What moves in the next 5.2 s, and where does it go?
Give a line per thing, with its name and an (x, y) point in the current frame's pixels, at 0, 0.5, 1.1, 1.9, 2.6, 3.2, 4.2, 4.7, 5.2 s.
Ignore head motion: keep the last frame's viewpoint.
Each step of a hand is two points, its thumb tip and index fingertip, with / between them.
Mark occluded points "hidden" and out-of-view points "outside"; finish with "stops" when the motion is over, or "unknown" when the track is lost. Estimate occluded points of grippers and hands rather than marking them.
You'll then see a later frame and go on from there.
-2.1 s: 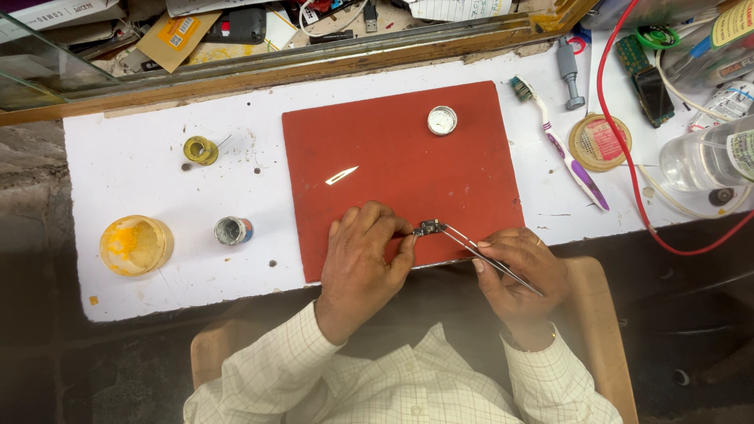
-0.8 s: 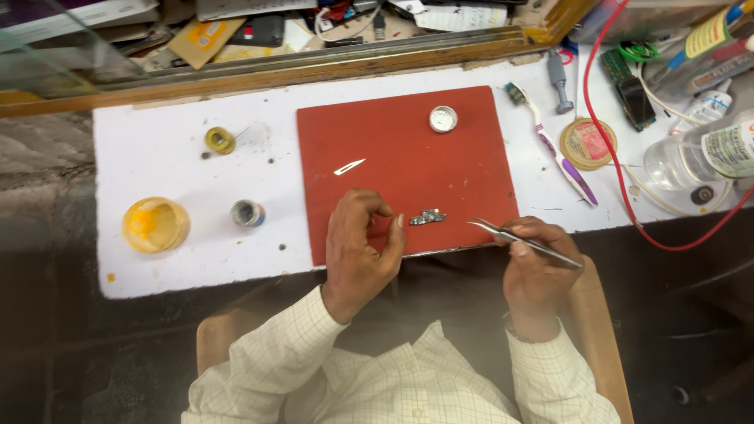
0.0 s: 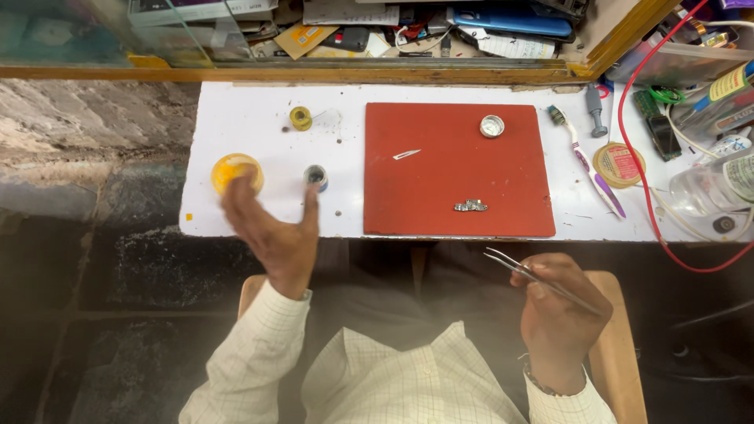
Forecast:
curved metal tweezers: (543, 281) (532, 247) (425, 262) (508, 236) (477, 241) (460, 277) (465, 280) stops
round yellow flux jar: (237, 175) (240, 176) (365, 249) (270, 184) (258, 179) stops
left hand: (315, 186)/(249, 168) (277, 178)/(208, 154) (388, 256)/(357, 223) (302, 192)/(242, 163) (445, 275)/(442, 244) (466, 268)/(472, 276) (470, 277)/(474, 284) stops
right hand: (531, 282)/(537, 268) (534, 253)/(530, 238) (411, 252)/(415, 245) (520, 239)/(508, 228) (515, 254)/(482, 229) (517, 241)/(515, 218) (500, 235)/(512, 219) (499, 239)/(518, 223) (497, 240)/(524, 224)

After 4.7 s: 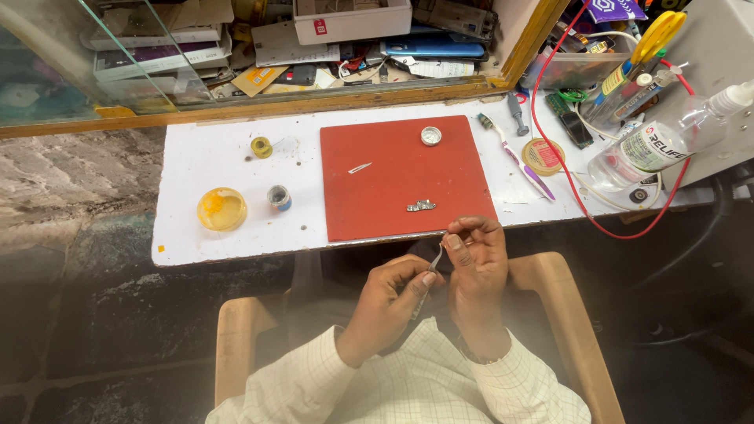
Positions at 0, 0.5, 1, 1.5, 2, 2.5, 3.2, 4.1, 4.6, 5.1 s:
curved metal tweezers: (429, 279) (429, 278) (416, 280) (367, 265) (369, 267) (354, 288) (409, 295) (409, 310) hidden hidden
black hot air gun: hidden hidden hidden outside outside outside (427, 218) (414, 221) (349, 129) (244, 180)
left hand: (431, 277)/(437, 284) (432, 277)/(438, 284) (417, 274)/(429, 280) (360, 263)/(375, 258) (359, 265)/(373, 257) (350, 286)/(364, 279) (410, 302)/(423, 284) (419, 242)/(429, 219) (386, 144)/(352, 100) (274, 222)/(227, 163)
right hand: (451, 239)/(466, 223) (450, 240)/(470, 222) (485, 248)/(498, 237) outside outside outside (453, 334)/(475, 302) (445, 329)/(469, 313) outside/(382, 374) unknown

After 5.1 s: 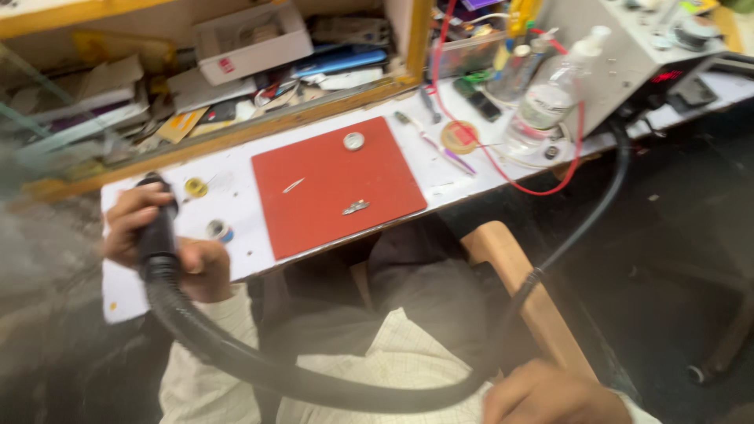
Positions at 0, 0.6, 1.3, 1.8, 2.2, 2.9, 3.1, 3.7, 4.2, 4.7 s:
curved metal tweezers: hidden (498, 178) (507, 147) (425, 191) (428, 211) (431, 218) (426, 220) (637, 372) (449, 291) (435, 212)
black hot air gun: (157, 224) (244, 297) (271, 250) (302, 249) (308, 254) (305, 248) (306, 249) (284, 235) (274, 240) (283, 251)
left hand: (197, 256)/(146, 213) (271, 286)/(257, 293) (283, 272)/(304, 288) (339, 296)/(321, 305) (343, 291)/(321, 306) (334, 286)/(325, 297) (335, 284)/(328, 295) (322, 258)/(306, 277) (292, 266)/(301, 273) (267, 313)/(302, 291)

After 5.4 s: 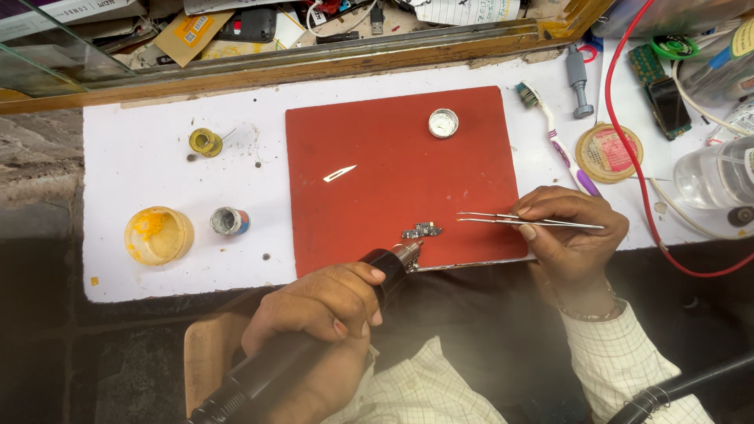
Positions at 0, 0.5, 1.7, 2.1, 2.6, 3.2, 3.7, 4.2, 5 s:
curved metal tweezers: (530, 221) (518, 228) (491, 235) (490, 235) (489, 235) (488, 234) (488, 234) (492, 233) (507, 227)
left hand: (312, 340)/(329, 333) (342, 323)/(331, 328) (300, 366)/(333, 335) (285, 405)/(333, 336) (289, 390)/(332, 337) (289, 397)/(332, 335) (284, 407)/(332, 336) (297, 380)/(335, 339) (351, 317)/(338, 328)
right hand: (520, 223)/(524, 218) (508, 232)/(512, 224) (482, 241)/(482, 229) unknown

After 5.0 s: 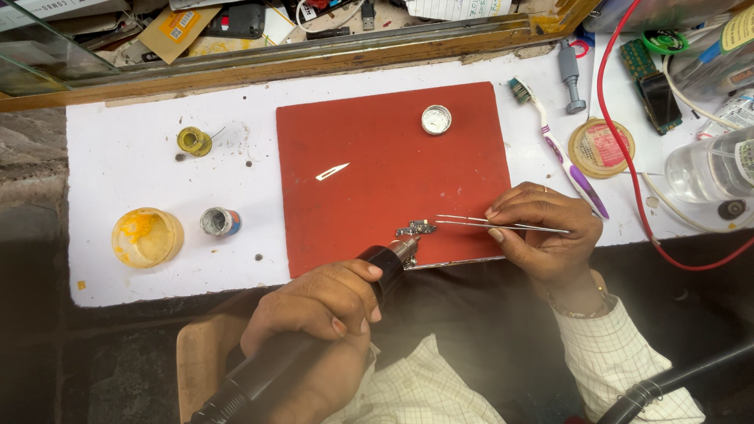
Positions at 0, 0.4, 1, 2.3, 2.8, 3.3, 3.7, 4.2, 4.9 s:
left hand: (343, 316)/(329, 327) (346, 312)/(329, 326) (370, 296)/(332, 315) (330, 325)/(332, 311) (370, 294)/(331, 311) (278, 373)/(333, 313) (252, 403)/(330, 320) (250, 414)/(331, 323) (250, 412)/(330, 319)
right hand: (492, 229)/(494, 216) (496, 218)/(501, 207) stops

